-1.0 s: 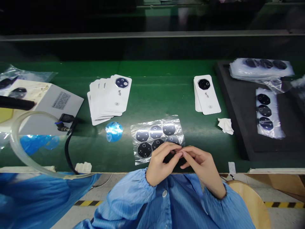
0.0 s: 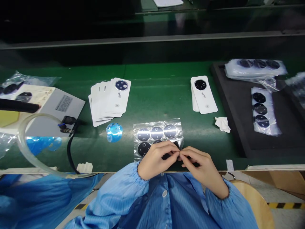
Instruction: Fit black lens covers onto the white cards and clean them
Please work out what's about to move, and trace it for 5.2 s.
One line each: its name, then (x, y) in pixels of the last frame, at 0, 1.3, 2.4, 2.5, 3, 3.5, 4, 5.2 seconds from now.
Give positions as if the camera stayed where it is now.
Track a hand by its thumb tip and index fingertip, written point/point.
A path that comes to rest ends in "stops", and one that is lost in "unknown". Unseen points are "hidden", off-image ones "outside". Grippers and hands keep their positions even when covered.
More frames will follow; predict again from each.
clear sheet of six black lens covers: (158, 141) (158, 140) (158, 138) (158, 138) (158, 138) (158, 138) (160, 139) (165, 133)
clear plastic cover film: (158, 139) (159, 138) (158, 135) (158, 135) (157, 135) (158, 137) (160, 140) (127, 138)
left hand: (179, 154)/(183, 155) (182, 145)/(181, 149) (169, 136)/(170, 137) (172, 137)/(173, 138) (173, 139)/(181, 137) (174, 133)/(175, 132) (161, 131)/(172, 124) (107, 144)/(112, 132)
right hand: (182, 157)/(176, 158) (187, 153)/(184, 155) (192, 149)/(189, 150) (191, 148)/(188, 141) (184, 147)/(178, 137) (184, 148)/(179, 136) (185, 147)/(181, 132) (184, 134)/(184, 120)

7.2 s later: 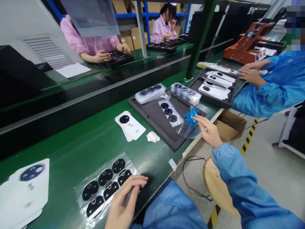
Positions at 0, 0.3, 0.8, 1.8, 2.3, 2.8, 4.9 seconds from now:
clear plastic cover film: (189, 125) (185, 128) (89, 222) outside outside outside (231, 122)
round blue protective film: (192, 116) (183, 122) (74, 215) outside outside outside (231, 122)
round blue protective film: outside outside outside outside outside outside (231, 122)
left hand: (140, 185)/(146, 187) (139, 177)/(143, 173) outside/(61, 215) outside outside outside unknown
right hand: (199, 124)/(193, 119) (194, 124)/(188, 118) (94, 195)/(71, 206) (55, 219)/outside outside outside (237, 118)/(235, 119)

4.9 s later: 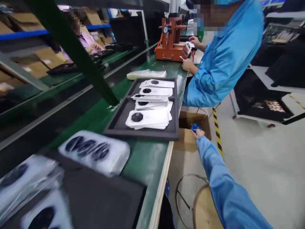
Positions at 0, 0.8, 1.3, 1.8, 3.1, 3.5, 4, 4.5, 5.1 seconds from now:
right hand: (198, 122)/(198, 123) (188, 192)/(184, 188) unknown

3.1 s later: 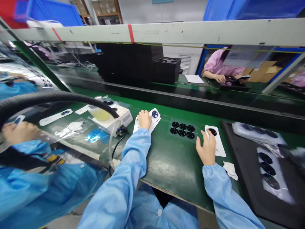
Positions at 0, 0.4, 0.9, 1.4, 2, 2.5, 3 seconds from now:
white phone-shaped card: (152, 121) (168, 146) (173, 167) stops
blue protective film with holes: (155, 114) (172, 134) (178, 151) (177, 152) (177, 152) (177, 153) (175, 160)
left hand: (152, 115)/(149, 112) (168, 137)/(165, 128) (181, 147)/(179, 147) (181, 146)/(178, 146) (180, 147)/(178, 145) (177, 149)/(177, 148) (171, 156)/(171, 160)
right hand: (198, 137)/(200, 130) (182, 145)/(187, 132) (174, 169)/(182, 141) (174, 170)/(181, 141) (174, 170)/(182, 141) stops

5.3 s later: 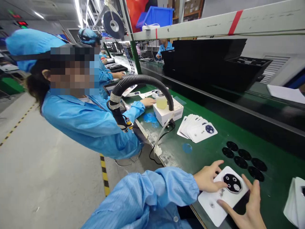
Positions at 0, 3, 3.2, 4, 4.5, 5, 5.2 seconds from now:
white phone-shaped card: (223, 195) hidden (133, 158) (238, 220) outside (245, 225) (236, 218)
small white cleaning cloth: hidden hidden hidden outside outside outside (296, 209)

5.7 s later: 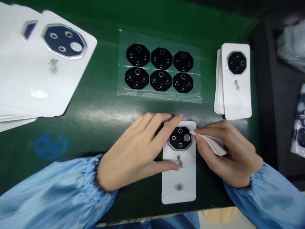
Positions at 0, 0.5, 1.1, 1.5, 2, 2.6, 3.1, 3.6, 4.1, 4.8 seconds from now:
small white cleaning cloth: (211, 143) (194, 150) (205, 146) (213, 142) (198, 164) (213, 145) (180, 146) (221, 136) hidden hidden
left hand: (181, 167)/(181, 115) (180, 168)/(187, 118) (183, 166)/(190, 122) (180, 167)/(189, 118) (179, 164)/(186, 115) (177, 162)/(183, 115) (176, 159)/(181, 116) (176, 159)/(182, 114) (175, 157)/(183, 115) (178, 160)/(184, 115)
right hand: (199, 136)/(194, 134) (186, 145)/(182, 141) (182, 148)/(173, 141) (196, 137)/(191, 137) (188, 152)/(182, 147) (196, 142)/(192, 140) (191, 153)/(181, 147) (206, 134)/(204, 131) (187, 146)/(175, 142) (185, 146)/(174, 141)

